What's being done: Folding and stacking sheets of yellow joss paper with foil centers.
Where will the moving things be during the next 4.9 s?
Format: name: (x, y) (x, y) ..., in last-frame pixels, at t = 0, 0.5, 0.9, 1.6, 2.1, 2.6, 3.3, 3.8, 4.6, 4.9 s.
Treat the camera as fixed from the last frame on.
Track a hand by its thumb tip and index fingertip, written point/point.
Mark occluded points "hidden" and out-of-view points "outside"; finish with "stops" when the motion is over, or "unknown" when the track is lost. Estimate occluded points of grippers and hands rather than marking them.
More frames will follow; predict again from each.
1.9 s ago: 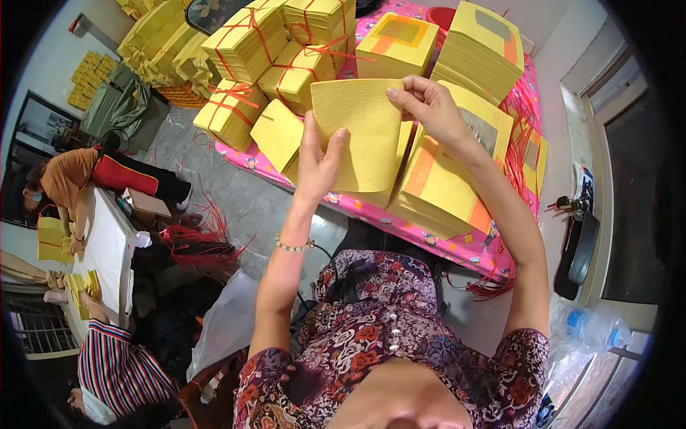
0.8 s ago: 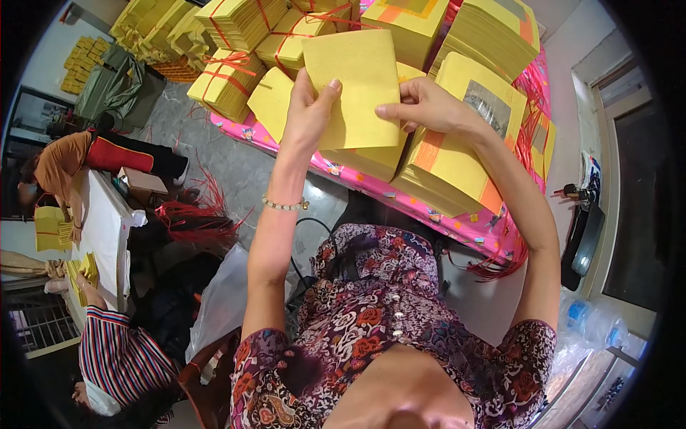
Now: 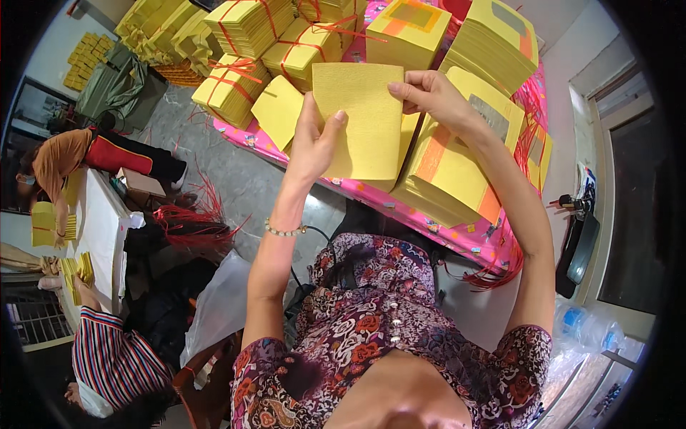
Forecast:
folded yellow joss paper sheets: (359, 120) (292, 114) (275, 106) (279, 110) stops
left hand: (344, 111)/(340, 92) (287, 109)/(285, 95) (267, 103)/(269, 99) (274, 108)/(272, 103) (277, 109)/(265, 110) (283, 106)/(274, 79) (316, 109)/(313, 91) (303, 100)/(302, 83) (339, 153)/(342, 141) (339, 153)/(341, 140)
right hand: (389, 86)/(391, 98) (398, 86)/(395, 77) (400, 99)/(400, 93) (401, 106)/(401, 98) (400, 107)/(399, 99) (401, 111)/(401, 103) (395, 119)/(396, 111) (379, 173)/(383, 149) (381, 155)/(388, 147) (377, 152)/(386, 145)

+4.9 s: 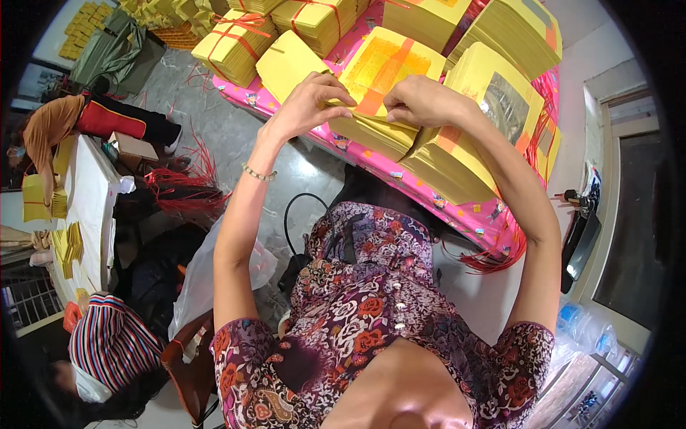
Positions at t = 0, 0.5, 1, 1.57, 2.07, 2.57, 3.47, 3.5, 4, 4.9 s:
yellow joss paper sheets with gold foil: (388, 73) (389, 72) (390, 74) (394, 66) (371, 32) (403, 42) (408, 46) stops
left hand: (348, 116)/(351, 102) (349, 115)/(351, 103) (349, 117)/(351, 104) (367, 111)/(367, 94) (354, 51)/(356, 34) (392, 53)/(391, 34) (397, 41)/(394, 23) (398, 40)/(395, 23) (402, 46)/(390, 19) (401, 53)/(387, 21)
right hand: (390, 118)/(400, 112) (390, 120)/(398, 114) (390, 122)/(400, 115) (394, 106)/(405, 101) (426, 46)/(439, 34) (422, 52)/(400, 41) (422, 52)/(411, 44) (422, 52)/(411, 43) (417, 62)/(416, 34) (419, 58)/(419, 32)

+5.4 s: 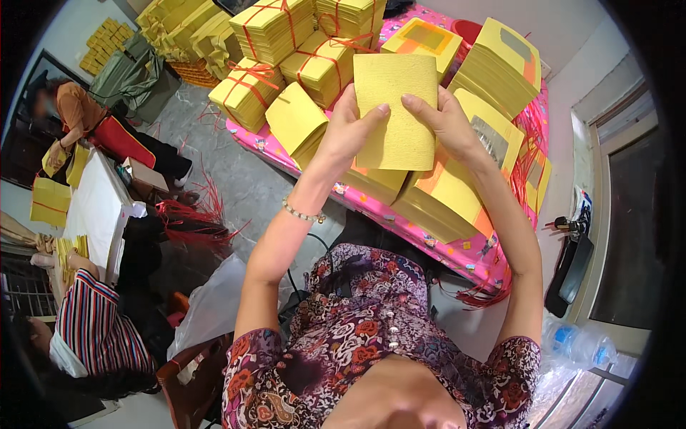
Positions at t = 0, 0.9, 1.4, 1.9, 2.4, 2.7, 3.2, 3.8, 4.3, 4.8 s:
yellow joss paper sheets with gold foil: (396, 112) (390, 125) (373, 109) (368, 103) (339, 95) (292, 102) (294, 115) (297, 118) (305, 116) (305, 117)
left hand: (390, 104)/(382, 81) (373, 118)/(368, 94) (355, 101)/(350, 79) (351, 97)/(348, 82) (327, 93)/(321, 79) (279, 100)/(275, 91) (281, 113)/(281, 109) (289, 116)/(284, 112) (287, 119)/(275, 98) (329, 119)/(319, 100)
right hand: (406, 97)/(402, 89) (420, 86)/(410, 86) (387, 108)/(386, 116) (384, 125)/(385, 132) (386, 131)/(384, 130) (403, 116)/(399, 111) (401, 123)/(397, 118) (403, 124)/(399, 120) (405, 118)/(399, 114) (488, 128)/(481, 116)

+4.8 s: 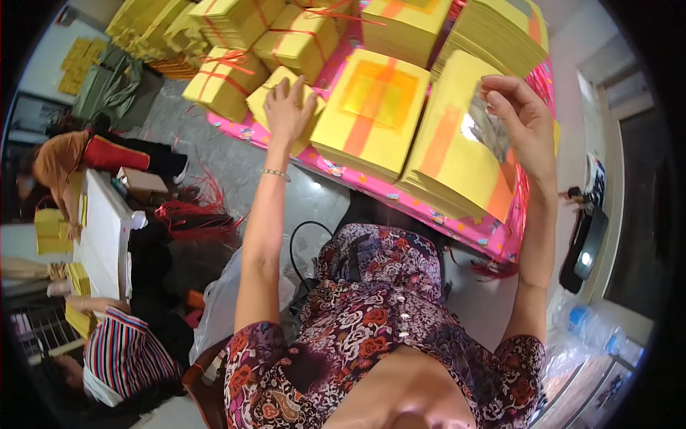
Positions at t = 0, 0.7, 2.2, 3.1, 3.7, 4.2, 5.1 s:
yellow joss paper sheets with silver foil: (474, 131) (474, 131) (474, 131) (474, 131) (478, 125) (479, 126) (487, 126)
left hand: (313, 95)/(299, 77) (301, 78)/(292, 57) (453, 226)/(476, 199) (452, 194)/(475, 162) (459, 181)/(469, 172) (460, 180)/(470, 174) (453, 165)/(492, 154)
right hand: (491, 94)/(482, 80) (484, 214)/(504, 173) (499, 100)/(499, 85) (477, 206)/(487, 169) (490, 185)/(488, 181) (489, 184)/(486, 179) (501, 197)/(507, 158)

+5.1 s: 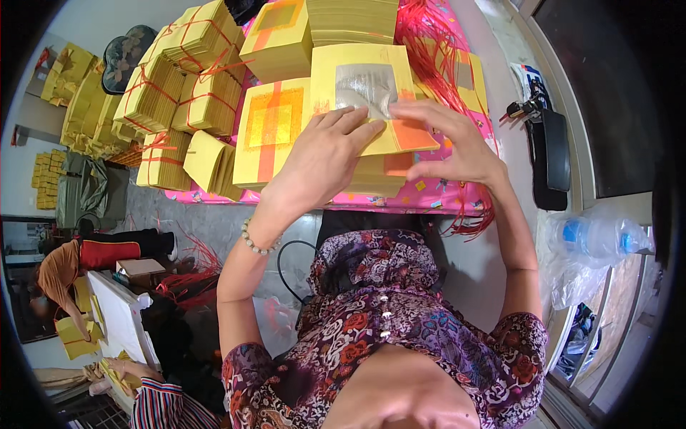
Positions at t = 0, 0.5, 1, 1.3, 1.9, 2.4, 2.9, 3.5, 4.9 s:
yellow joss paper sheets with silver foil: (367, 99) (369, 123) (377, 129) (380, 131) (379, 76) (376, 76) (395, 91) (387, 100) (393, 102)
left hand: (349, 151)/(381, 122) (340, 189)/(364, 124) (343, 157)/(363, 127) (351, 153)/(357, 127) (348, 100)/(348, 95) (363, 107)/(365, 109) (355, 104)/(321, 64) (371, 102)/(356, 71) (372, 105)/(359, 69)
right hand: (410, 157)/(397, 117) (406, 142)/(383, 126) (408, 146)/(392, 128) (407, 144)/(401, 127) (409, 111)/(413, 91) (391, 96)/(394, 73) (392, 127)/(401, 81) (400, 109)/(403, 69) (400, 109)/(410, 66)

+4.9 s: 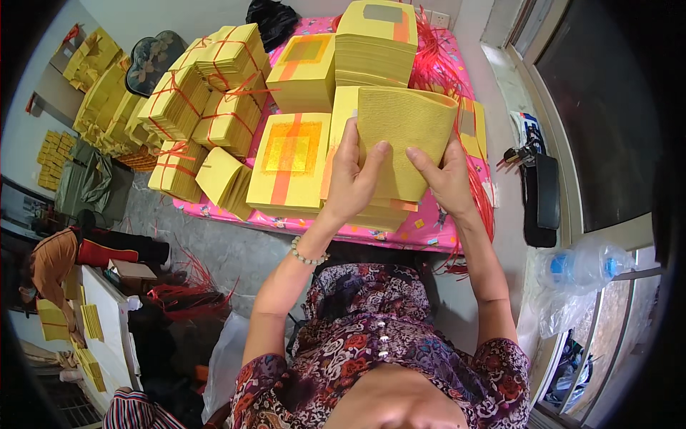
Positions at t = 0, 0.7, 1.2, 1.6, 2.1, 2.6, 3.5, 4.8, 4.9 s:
yellow joss paper sheets with silver foil: (403, 143) (398, 151) (411, 161) (403, 137) (405, 141) (409, 159) (420, 199) (444, 213) (443, 216)
left hand: (386, 144)/(378, 111) (383, 159)/(376, 131) (385, 163)/(381, 142) (392, 121)/(392, 109) (393, 124)/(392, 117) (396, 150)/(391, 121) (408, 188)/(406, 157) (435, 211)/(430, 205) (434, 211)/(429, 205)
right hand: (409, 150)/(421, 112) (414, 138)/(417, 100) (428, 161)/(430, 134) (422, 121)/(416, 108) (422, 121)/(413, 117) (430, 146)/(422, 134) (463, 166)/(453, 169) (459, 252)/(454, 250) (458, 254)/(453, 251)

